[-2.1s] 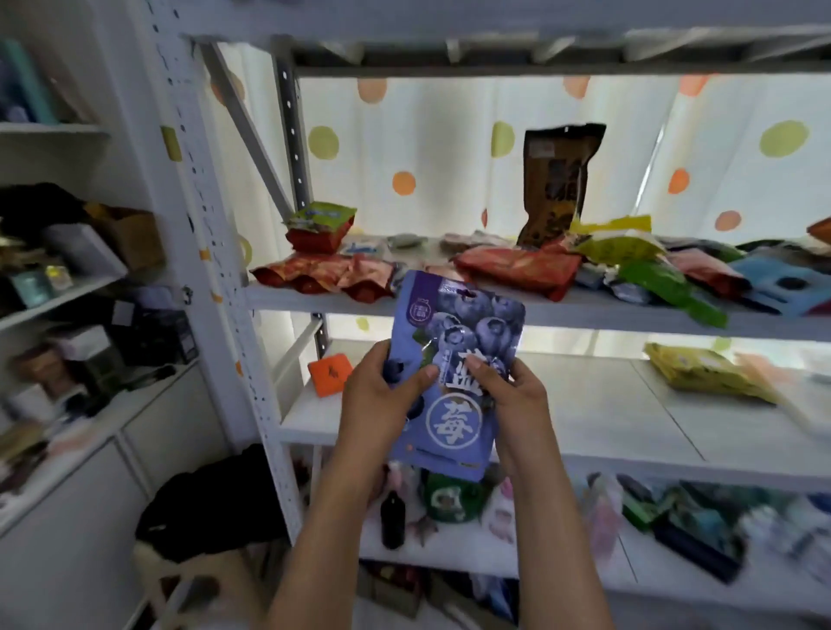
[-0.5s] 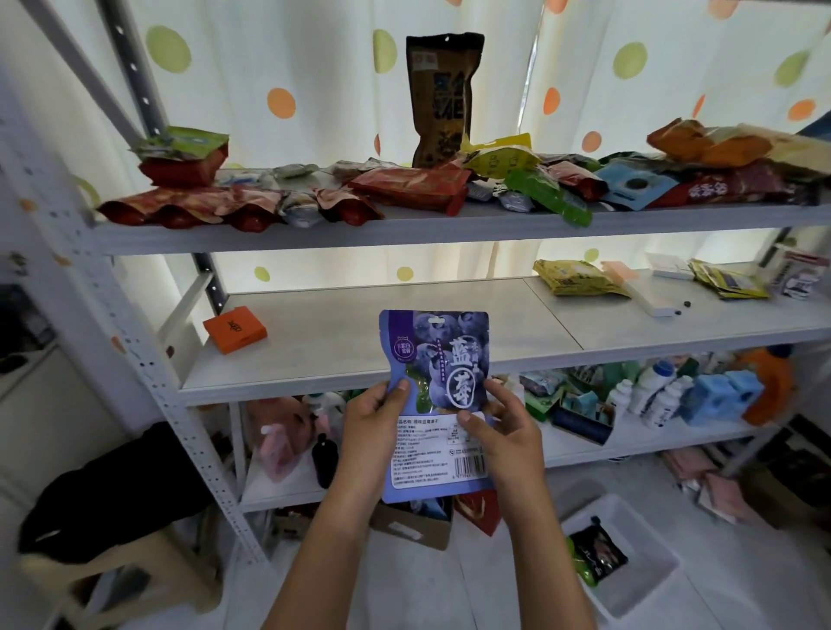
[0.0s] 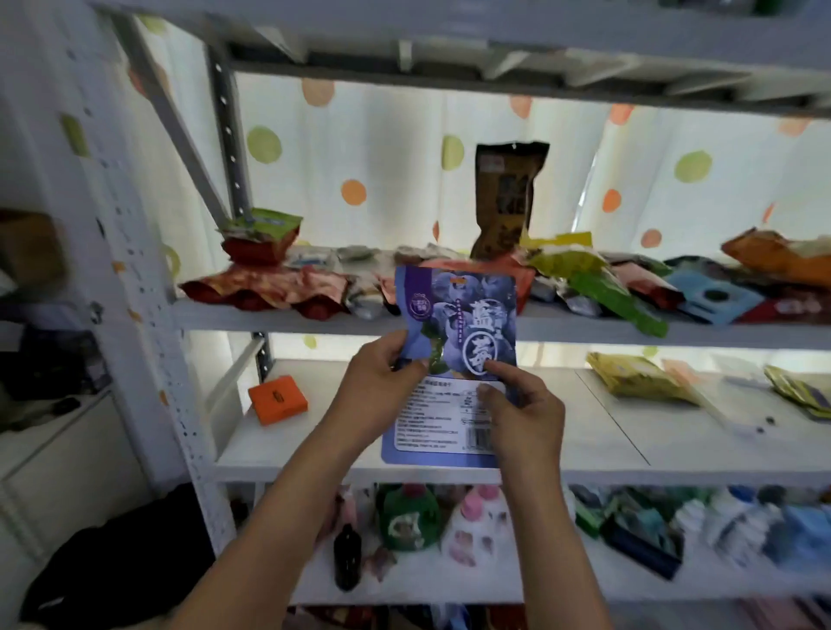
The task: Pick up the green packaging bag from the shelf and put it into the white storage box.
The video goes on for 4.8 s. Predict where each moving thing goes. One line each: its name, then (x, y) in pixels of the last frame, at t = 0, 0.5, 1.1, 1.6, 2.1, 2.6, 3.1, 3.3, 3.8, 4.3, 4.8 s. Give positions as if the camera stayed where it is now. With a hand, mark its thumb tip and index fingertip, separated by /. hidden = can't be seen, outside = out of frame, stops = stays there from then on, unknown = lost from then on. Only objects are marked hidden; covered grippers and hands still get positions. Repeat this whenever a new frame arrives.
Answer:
purple blueberry pouch: (451, 364) (355, 221) (323, 227) (327, 259) (323, 260) (309, 254) stops
green and white peanut packet: (355, 253) (355, 253) (355, 253) (355, 253) (356, 246) (368, 181) (356, 183) (367, 217) (425, 329) (435, 472) (459, 484)
left hand: (427, 358)/(443, 342) (324, 232)/(322, 209) (291, 219)/(313, 218) (328, 247)/(328, 254) (330, 250)/(328, 253) (336, 216)/(324, 201) (343, 196)/(343, 185) (364, 226)/(368, 213) (424, 347)/(426, 333) (417, 472)/(431, 484) (444, 481)/(420, 471)
right hand: (482, 390)/(483, 365) (399, 234)/(391, 221) (351, 243)/(351, 243) (372, 239)/(364, 238) (378, 239)/(372, 241) (391, 180)/(390, 185) (376, 218)/(371, 215) (381, 266)/(379, 257) (459, 376)/(457, 378) (464, 531)/(462, 533) (483, 529)/(480, 514)

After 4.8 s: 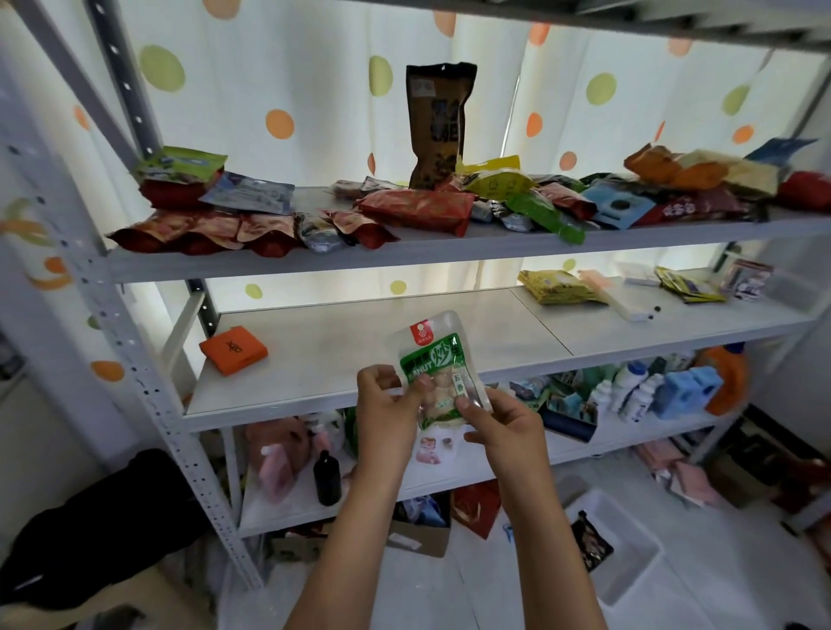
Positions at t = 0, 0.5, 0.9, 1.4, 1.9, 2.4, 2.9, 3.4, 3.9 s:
green and white peanut packet: (436, 372) (430, 367) (413, 374) (375, 342) (309, 216) (295, 168) (307, 190) (325, 200) (314, 201)
red walnut snack bags: (418, 209) (418, 209) (418, 209) (418, 209) (418, 209) (418, 209) (418, 209) (410, 189) (416, 197)
left hand: (423, 373)/(401, 371) (417, 373)/(433, 372) (393, 379)/(404, 379) (352, 358)/(361, 345) (288, 235)/(279, 227) (269, 175)/(274, 163) (300, 190)/(299, 192) (316, 187)/(308, 181) (362, 190)/(366, 189)
right hand: (460, 401)/(456, 391) (451, 429)/(431, 376) (429, 399)/(430, 377) (391, 358)/(394, 341) (321, 228)/(322, 218) (319, 171)/(317, 170) (365, 181)/(357, 175) (385, 194)/(384, 190) (413, 218)/(415, 206)

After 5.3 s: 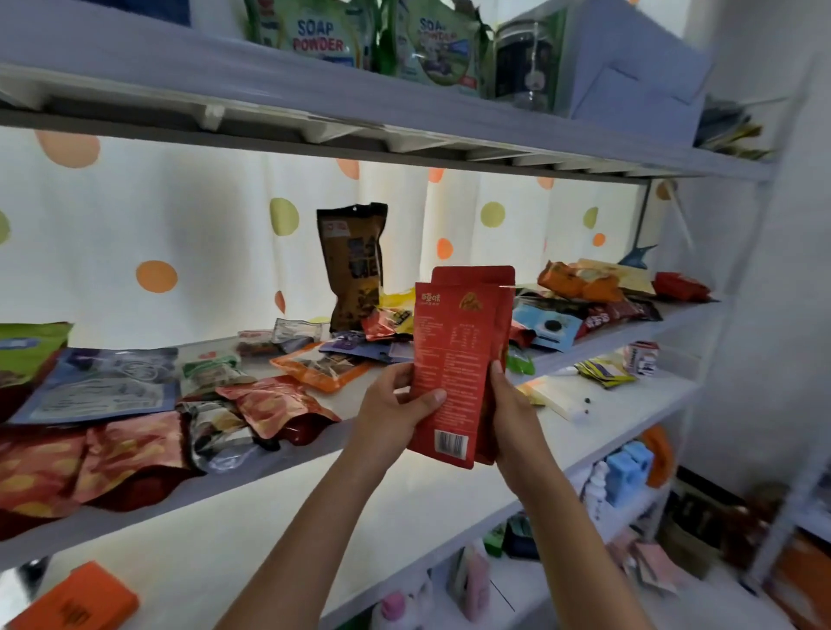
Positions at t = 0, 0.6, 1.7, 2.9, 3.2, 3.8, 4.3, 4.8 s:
red walnut snack bags: (461, 368) (504, 479) (539, 529) (555, 523) (629, 545) outside outside (732, 558)
left hand: (446, 382)/(425, 362) (462, 487)/(465, 486) (503, 520)/(492, 516) (525, 505)/(550, 519) (593, 528)/(614, 540) outside (808, 557)/(816, 566) (705, 532)/(709, 541)
right hand: (496, 359)/(460, 366) (544, 475)/(509, 495) (565, 534)/(564, 536) (563, 530)/(576, 527) (641, 554)/(659, 554) outside outside (748, 560)/(753, 569)

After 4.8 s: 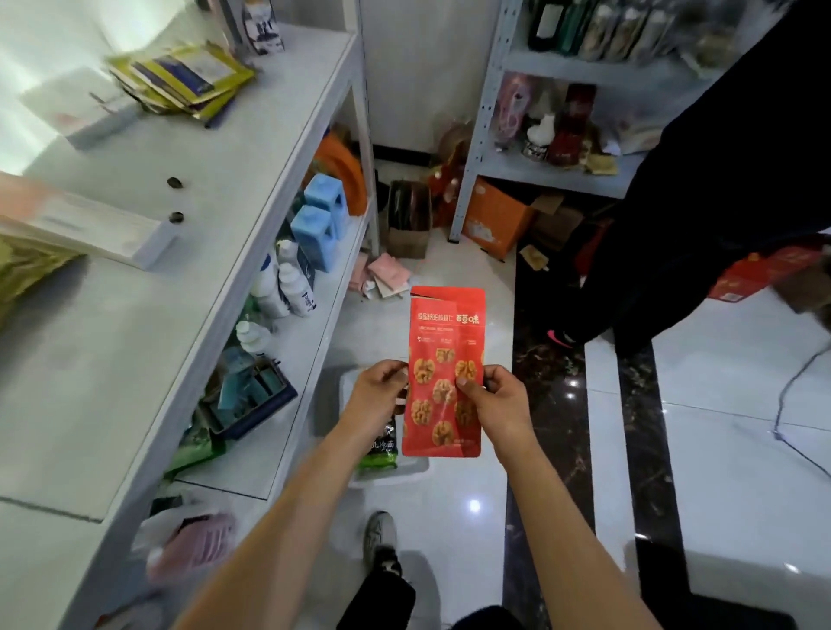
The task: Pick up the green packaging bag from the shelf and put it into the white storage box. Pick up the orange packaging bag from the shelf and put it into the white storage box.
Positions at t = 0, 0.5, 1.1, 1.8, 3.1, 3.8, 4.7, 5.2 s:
red walnut snack bags: (444, 373) (408, 410) (401, 419) (397, 425) stops
left hand: (409, 369)/(416, 377) (386, 417)/(389, 412) (391, 428)/(388, 425) (429, 376)/(431, 360) unknown
right hand: (461, 374)/(467, 380) (418, 414)/(422, 418) (413, 426)/(419, 422) (455, 389)/(452, 371) unknown

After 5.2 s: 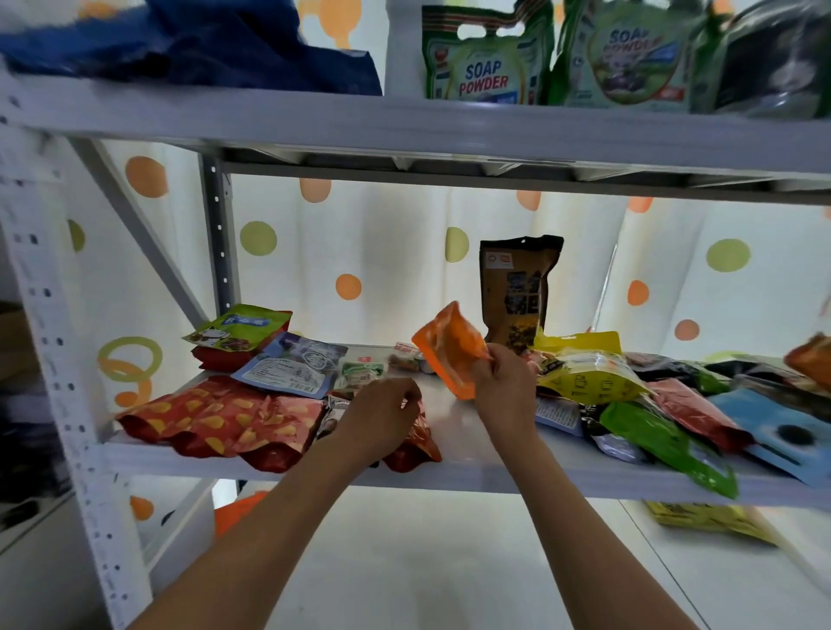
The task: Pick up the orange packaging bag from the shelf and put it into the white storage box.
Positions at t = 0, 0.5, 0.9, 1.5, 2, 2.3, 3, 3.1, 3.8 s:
orange herb pouch: (453, 349) (456, 348) (408, 422) (327, 595) (297, 616) (282, 610) (242, 600) (249, 606) (293, 589)
left hand: (412, 397)/(419, 397) (414, 384)/(412, 380) (355, 461)/(339, 430) outside outside outside/(193, 626) outside outside outside/(213, 629)
right hand: (484, 361)/(472, 370) (478, 404)/(469, 387) (407, 549)/(398, 525) outside outside outside outside outside outside

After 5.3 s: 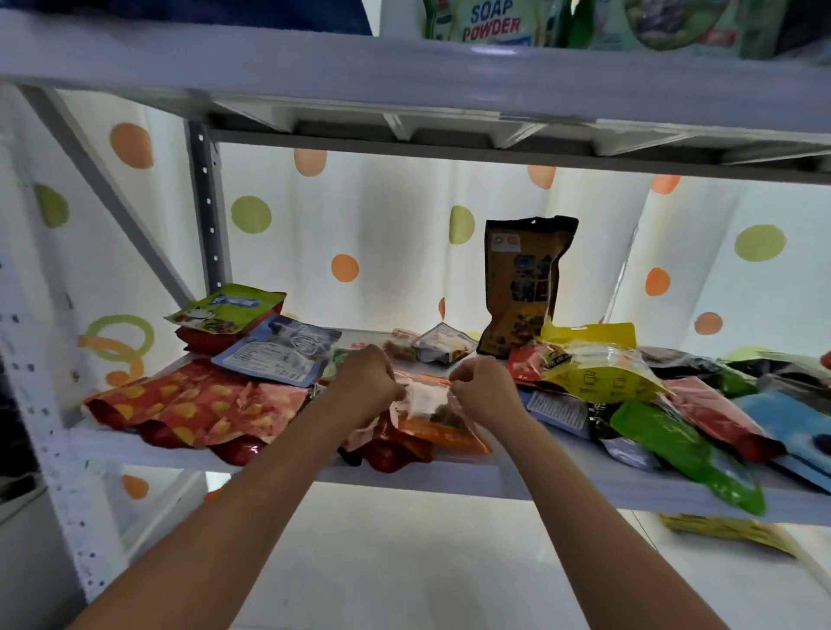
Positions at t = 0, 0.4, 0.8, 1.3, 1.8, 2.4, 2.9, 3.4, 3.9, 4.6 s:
small black chestnut packet: (444, 343) (444, 343) (431, 340) (435, 338) (436, 285) (414, 287) (411, 284) (413, 281) (417, 282) (379, 264)
left hand: (404, 391)/(390, 396) (410, 356)/(409, 359) (398, 338)/(396, 334) (391, 333)/(390, 333) (423, 296)/(419, 326) (419, 295)/(413, 282) (413, 294)/(409, 273) (417, 292)/(413, 272) (419, 292)/(417, 271) (389, 268)/(386, 280)
right hand: (461, 389)/(452, 392) (454, 357)/(447, 359) (424, 354)/(439, 347) (440, 346)/(444, 353) (453, 286)/(442, 289) (436, 314)/(422, 309) (421, 310)/(415, 305) (427, 303)/(421, 305) (432, 304)/(426, 306) (400, 310)/(381, 279)

